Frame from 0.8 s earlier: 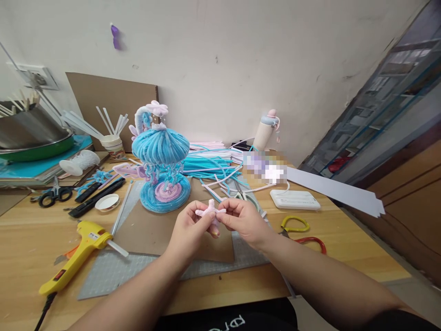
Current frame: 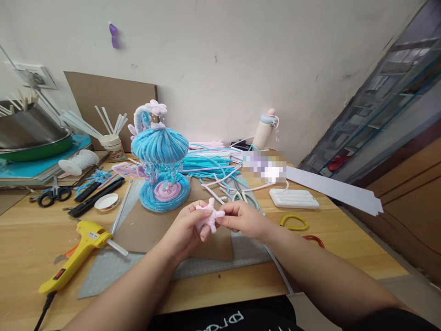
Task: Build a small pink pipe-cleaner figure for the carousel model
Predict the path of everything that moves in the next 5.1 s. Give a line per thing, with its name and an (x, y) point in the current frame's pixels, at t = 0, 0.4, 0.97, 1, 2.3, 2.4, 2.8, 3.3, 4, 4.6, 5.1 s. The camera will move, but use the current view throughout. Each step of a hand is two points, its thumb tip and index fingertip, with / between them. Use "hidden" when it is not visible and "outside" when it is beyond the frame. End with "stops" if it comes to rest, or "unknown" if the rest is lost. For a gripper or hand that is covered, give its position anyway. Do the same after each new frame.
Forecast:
small pink pipe-cleaner figure: (211, 216) (214, 228) (208, 216) (209, 218) (215, 211) (215, 212) (212, 211) (208, 211) (209, 225) (213, 218) (209, 211)
left hand: (213, 210)/(208, 214) (220, 227)/(214, 226) (215, 212)/(208, 215) (215, 212)/(208, 216) (215, 211)/(213, 207) (216, 209)/(213, 208) (218, 211)/(215, 209) (215, 208)/(213, 209) (221, 227)/(216, 227) (221, 224)/(212, 217) (217, 210)/(207, 212)
right hand: (215, 220)/(219, 227) (221, 235)/(220, 235) (222, 218)/(222, 226) (222, 217)/(222, 225) (219, 212)/(222, 212) (218, 212)/(221, 213) (216, 211)/(220, 212) (219, 214)/(218, 219) (218, 223)/(219, 227) (219, 215)/(222, 217) (217, 217)/(219, 220)

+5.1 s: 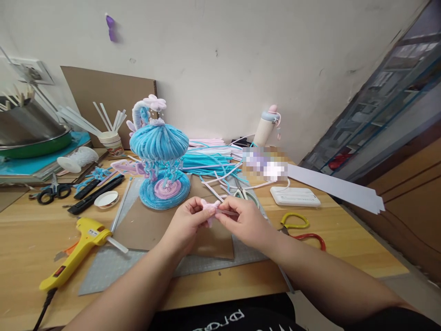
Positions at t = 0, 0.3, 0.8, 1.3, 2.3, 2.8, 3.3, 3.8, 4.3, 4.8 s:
small pink pipe-cleaner figure: (209, 210) (209, 211) (206, 206) (213, 225) (212, 215) (213, 208) (212, 210) (208, 212) (208, 221) (217, 227)
left hand: (217, 208)/(207, 210) (217, 207)/(216, 209) (211, 201)/(210, 204) (218, 215)/(218, 222) (212, 204)/(211, 211) (211, 204)/(209, 205) (218, 209)/(212, 209) (214, 211)/(212, 211) (218, 217)/(213, 224) (224, 229)/(219, 226)
right hand: (218, 216)/(219, 218) (219, 212)/(217, 215) (218, 210)/(220, 214) (219, 229)/(225, 228) (222, 212)/(222, 218) (219, 210)/(218, 209) (218, 210)/(221, 211) (217, 210)/(221, 216) (219, 218)/(221, 221) (221, 225)/(228, 230)

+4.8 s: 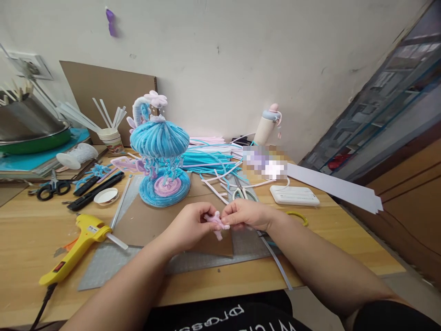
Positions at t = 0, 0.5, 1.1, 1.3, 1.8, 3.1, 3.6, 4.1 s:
small pink pipe-cleaner figure: (217, 224) (211, 204) (209, 210) (210, 211) (208, 214) (209, 207) (211, 211) (213, 220)
left hand: (224, 226)/(219, 223) (214, 204)/(207, 205) (215, 205)/(214, 208) (213, 202)/(215, 206) (215, 201)/(213, 209) (212, 199)/(207, 201) (212, 200)/(214, 205) (219, 211)/(217, 215)
right hand: (221, 222)/(228, 227) (219, 211)/(218, 214) (219, 216)/(216, 219) (217, 213)/(215, 216) (215, 218)/(215, 219) (219, 204)/(219, 206) (217, 213)/(218, 216) (221, 225)/(220, 228)

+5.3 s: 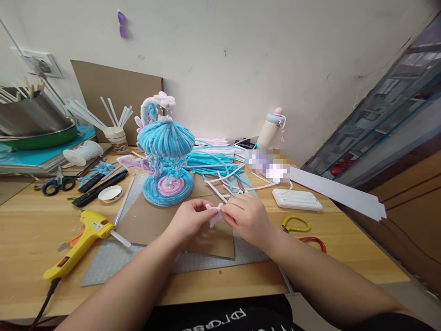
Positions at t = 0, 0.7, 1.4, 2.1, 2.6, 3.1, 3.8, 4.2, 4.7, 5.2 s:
small pink pipe-cleaner figure: (215, 214) (217, 213) (214, 207) (209, 209) (220, 215) (216, 212) (214, 206) (213, 209) (214, 204) (220, 215)
left hand: (221, 209)/(217, 212) (217, 206)/(219, 209) (221, 204)/(215, 204) (219, 209)/(215, 212) (227, 218)/(224, 215) (219, 206)/(218, 209) (222, 208)/(217, 206) (220, 205)/(215, 207) (219, 203)/(216, 203) (222, 217)/(226, 218)
right hand: (223, 210)/(229, 218) (224, 206)/(219, 206) (220, 203)/(227, 213) (222, 212)/(220, 216) (227, 217)/(226, 219) (223, 208)/(223, 208) (222, 205)/(226, 211) (221, 208)/(220, 209) (220, 208)/(218, 207) (232, 213)/(229, 213)

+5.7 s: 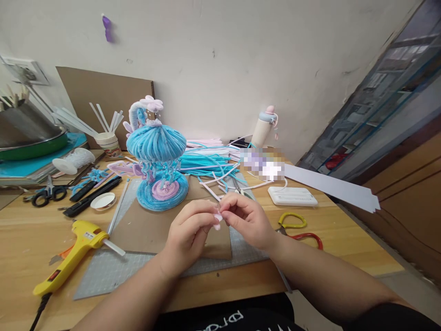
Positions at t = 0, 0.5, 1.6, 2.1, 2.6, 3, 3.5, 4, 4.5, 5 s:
small pink pipe-cleaner figure: (217, 220) (217, 220) (213, 210) (214, 209) (210, 206) (206, 207) (216, 214) stops
scissors with white and pale green handles: (238, 188) (238, 188) (240, 192) (262, 196) (247, 243) (236, 234) (240, 237) stops
left hand: (211, 223)/(222, 225) (211, 227)/(218, 223) (210, 208)/(207, 205) (208, 216)/(215, 217) (204, 215)/(210, 214) (201, 214)/(207, 213) (208, 220)/(207, 218) (211, 224)/(201, 218) stops
right hand: (224, 213)/(222, 214) (226, 227)/(225, 226) (241, 200)/(248, 203) (266, 205)/(256, 202) (242, 268)/(243, 248) (228, 258)/(240, 240) (232, 254)/(247, 244) (233, 259)/(245, 238) (230, 260)/(246, 241) (229, 250)/(245, 241)

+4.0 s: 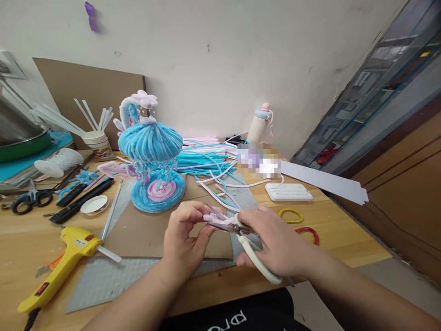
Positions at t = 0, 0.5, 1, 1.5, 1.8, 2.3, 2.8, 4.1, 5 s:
small pink pipe-cleaner figure: (218, 219) (220, 220) (218, 218) (217, 219) (216, 216) (215, 218) (221, 219) (212, 205) (194, 207)
scissors with white and pale green handles: (243, 237) (244, 237) (241, 237) (241, 233) (241, 198) stops
left hand: (212, 225)/(202, 219) (212, 226)/(204, 221) (212, 224)/(203, 219) (215, 224)/(206, 217) (211, 221)/(218, 221) (205, 225)/(211, 224) (210, 223)/(214, 219) (210, 204)/(210, 203) (198, 208)/(196, 202)
right hand: (235, 259)/(246, 237) (233, 260)/(248, 240) (231, 249)/(247, 239) (233, 232)/(248, 234) (243, 202)/(250, 206) (218, 227)/(210, 207) (223, 225)/(218, 216) (215, 206)/(218, 204) (221, 159)/(216, 157)

